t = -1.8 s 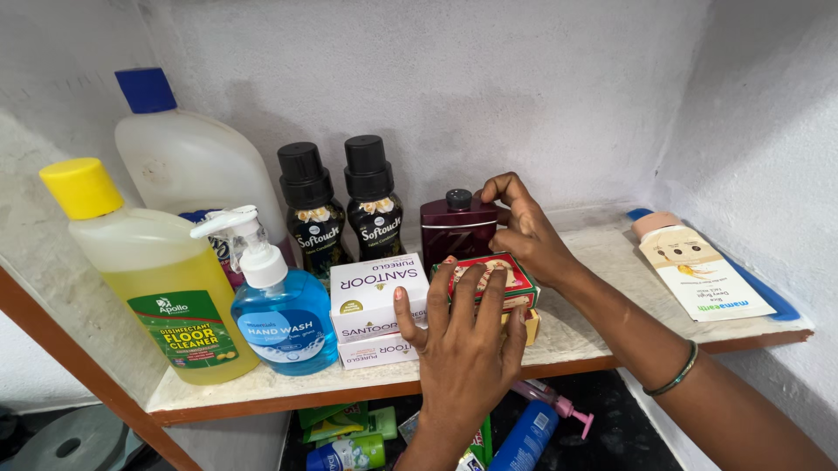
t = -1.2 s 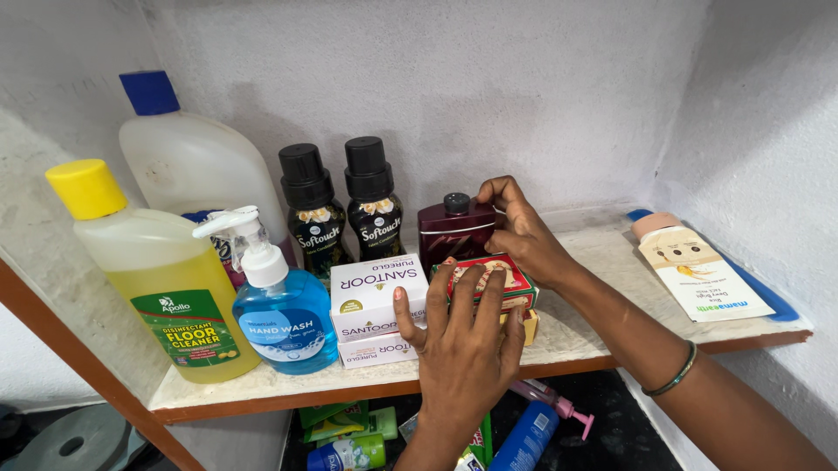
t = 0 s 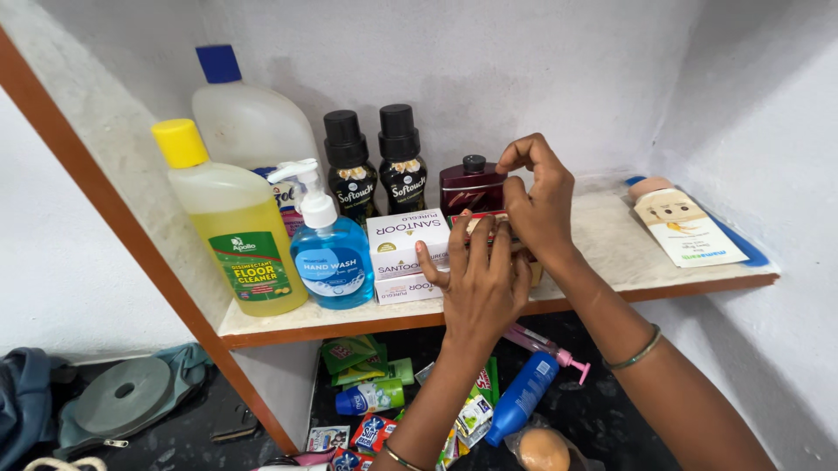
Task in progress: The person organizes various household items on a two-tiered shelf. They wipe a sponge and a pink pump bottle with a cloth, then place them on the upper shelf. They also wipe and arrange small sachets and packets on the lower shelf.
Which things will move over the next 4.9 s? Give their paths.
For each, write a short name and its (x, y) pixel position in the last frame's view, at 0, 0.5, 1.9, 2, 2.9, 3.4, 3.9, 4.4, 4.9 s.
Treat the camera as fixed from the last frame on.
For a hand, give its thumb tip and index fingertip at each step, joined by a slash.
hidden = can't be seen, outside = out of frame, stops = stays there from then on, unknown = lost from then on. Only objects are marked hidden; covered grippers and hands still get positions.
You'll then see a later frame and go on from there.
left hand: (517, 257)/(501, 226) (512, 259)/(497, 230) (458, 316)/(413, 271) (459, 330)/(412, 286) outside outside outside outside/(519, 447) outside/(574, 438)
right hand: (517, 179)/(509, 167) (544, 156)/(539, 151) (546, 246)/(553, 222) (546, 258)/(558, 231) outside outside outside outside outside

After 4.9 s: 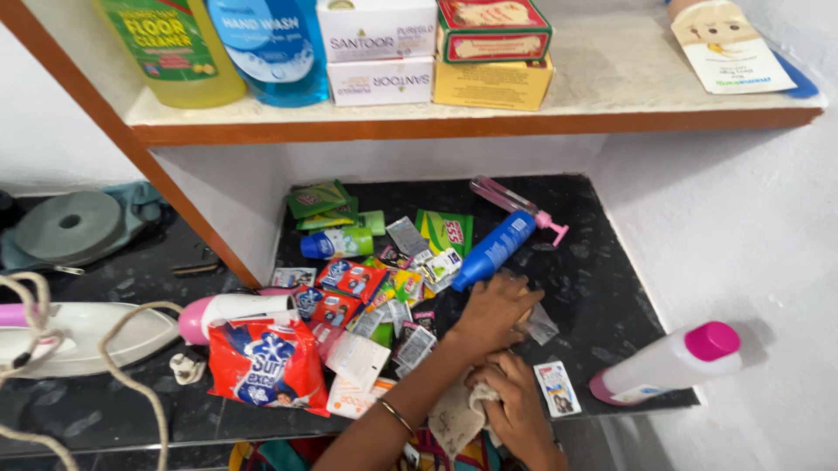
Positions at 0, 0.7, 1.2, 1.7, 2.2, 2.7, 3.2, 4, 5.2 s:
orange sponge in clear plastic wrap: (519, 301) (467, 312) (434, 335) (423, 334) (411, 339) (414, 337) (412, 344) (427, 356) (417, 349)
beige cloth: (461, 413) (453, 405) (475, 362) (446, 357) (433, 364) (447, 370) (433, 398) (463, 343) (452, 369)
left hand: (521, 338)/(542, 292) (449, 307)/(459, 281) (416, 316)/(423, 301) (405, 314)/(413, 302) (389, 321)/(406, 314) (389, 337)/(380, 318) (420, 354)/(394, 317) (407, 341)/(406, 309) (372, 327)/(385, 312)
right hand: (489, 398)/(476, 384) (455, 412)/(465, 374) (495, 381)/(495, 341) (453, 378)/(464, 338) (415, 380)/(435, 314) (422, 379)/(443, 329) (421, 388)/(430, 363) (448, 340)/(471, 303) (432, 367)/(451, 333)

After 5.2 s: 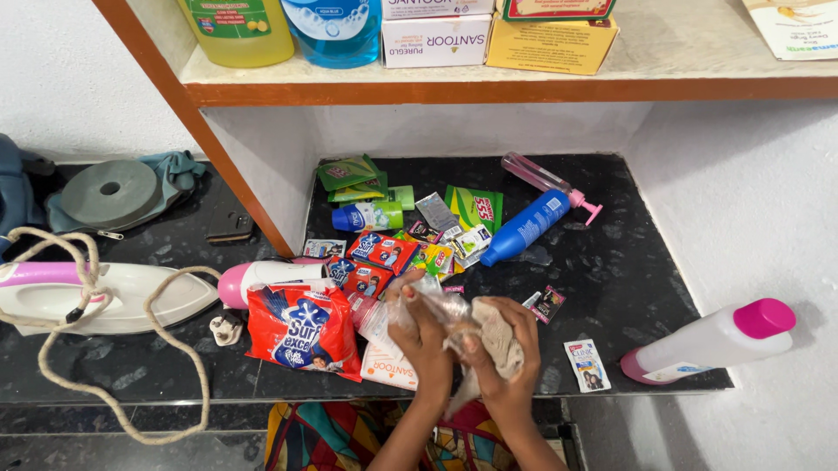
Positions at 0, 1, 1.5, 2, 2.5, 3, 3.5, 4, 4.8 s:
orange sponge in clear plastic wrap: (454, 321) (479, 300) (478, 297) (467, 293) (482, 319) (495, 325) (506, 312) (496, 309) (522, 314)
beige cloth: (492, 339) (521, 314) (523, 316) (525, 316) (535, 323) stops
left hand: (411, 297)/(423, 283) (487, 295)/(471, 275) (490, 291)/(478, 270) (479, 294)/(465, 268) (499, 352)/(469, 264) (511, 365)/(467, 272) (512, 342)/(485, 287) (494, 343)/(476, 289) (506, 346)/(486, 289)
right hand: (471, 337)/(489, 305) (520, 301)/(530, 280) (508, 317)/(520, 285) (505, 315)/(528, 264) (487, 366)/(465, 289) (495, 368)/(490, 290) (495, 348)/(513, 274) (513, 324)/(509, 278) (516, 332)/(561, 259)

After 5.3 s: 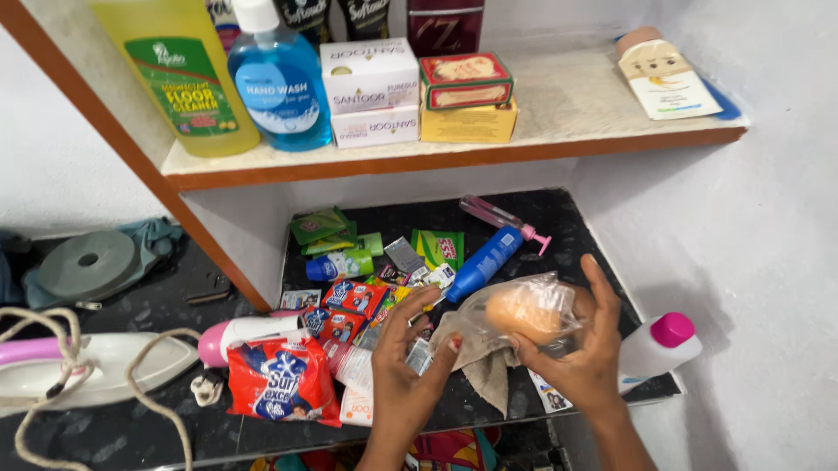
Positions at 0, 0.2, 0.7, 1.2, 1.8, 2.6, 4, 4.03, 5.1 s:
orange sponge in clear plastic wrap: (526, 313) (549, 297) (579, 209) (583, 150) (556, 116) (562, 102) (545, 84) (545, 83) (591, 120)
left hand: (456, 338)/(433, 295) (478, 340)/(462, 294) (484, 320)/(472, 250) (593, 250)/(581, 177) (572, 166)/(586, 111) (598, 149)/(608, 97) (600, 147)/(603, 81) (601, 151)/(603, 84) (528, 280)/(510, 227)
right hand: (513, 339)/(590, 260) (537, 321)/(625, 248) (552, 221)/(667, 189) (563, 153)/(635, 135) (551, 130)/(581, 112) (616, 134)/(607, 93) (623, 133)/(622, 76) (624, 134)/(622, 77) (551, 255)/(536, 217)

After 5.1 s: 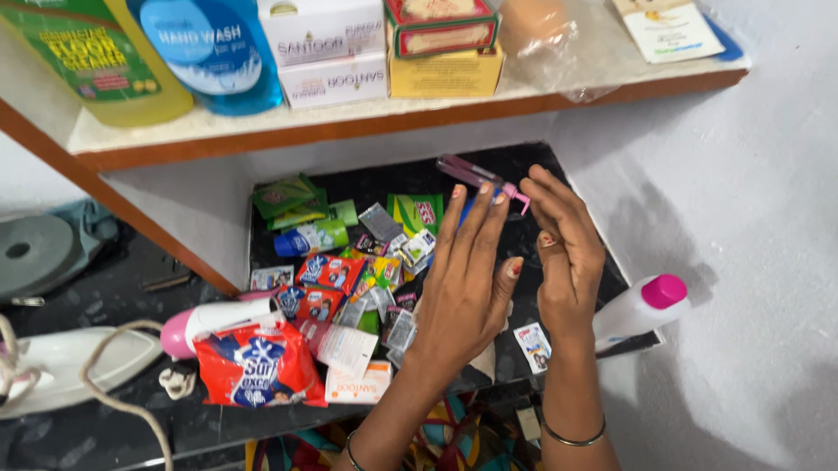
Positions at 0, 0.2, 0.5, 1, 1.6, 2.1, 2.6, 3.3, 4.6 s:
beige cloth: (482, 358) (482, 358) (482, 358) (482, 358) (482, 358) (482, 358) (482, 358) (482, 358) (459, 329)
clear pink pump bottle: (475, 175) (475, 175) (475, 175) (475, 175) (480, 165) (503, 166) (515, 192) (495, 204) (410, 309)
left hand: (520, 258)/(501, 197) (508, 299)/(488, 243) (490, 335)/(475, 292) (500, 332)/(485, 293) (497, 337)/(481, 298) (496, 342)/(482, 299) (491, 343)/(478, 301) (489, 340)/(468, 289) (416, 314)/(382, 280)
right hand: (547, 227)/(530, 183) (521, 258)/(501, 225) (500, 288)/(486, 264) (503, 245)/(517, 214) (515, 210)/(536, 181) (509, 215)/(528, 205) (521, 242)/(539, 236) (547, 257)/(542, 252) (487, 291)/(497, 284)

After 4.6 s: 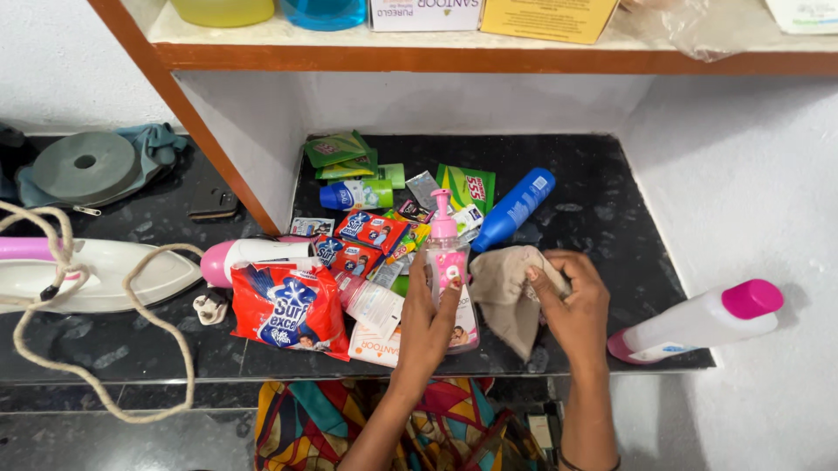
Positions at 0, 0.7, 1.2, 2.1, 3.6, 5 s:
beige cloth: (513, 290) (479, 271) (495, 269) (478, 307) (522, 280) (472, 310)
clear pink pump bottle: (449, 279) (467, 284) (468, 288) (455, 271) (477, 292) (436, 291)
left hand: (455, 284)/(424, 245) (459, 291)/(439, 243) (470, 291)/(442, 250) (453, 292)/(432, 241) (481, 296)/(465, 254) (412, 275)/(421, 249)
right hand: (531, 273)/(543, 268) (477, 292)/(484, 262) (488, 294)/(500, 267) (475, 341)/(474, 292) (528, 283)/(514, 256) (466, 334)/(457, 303)

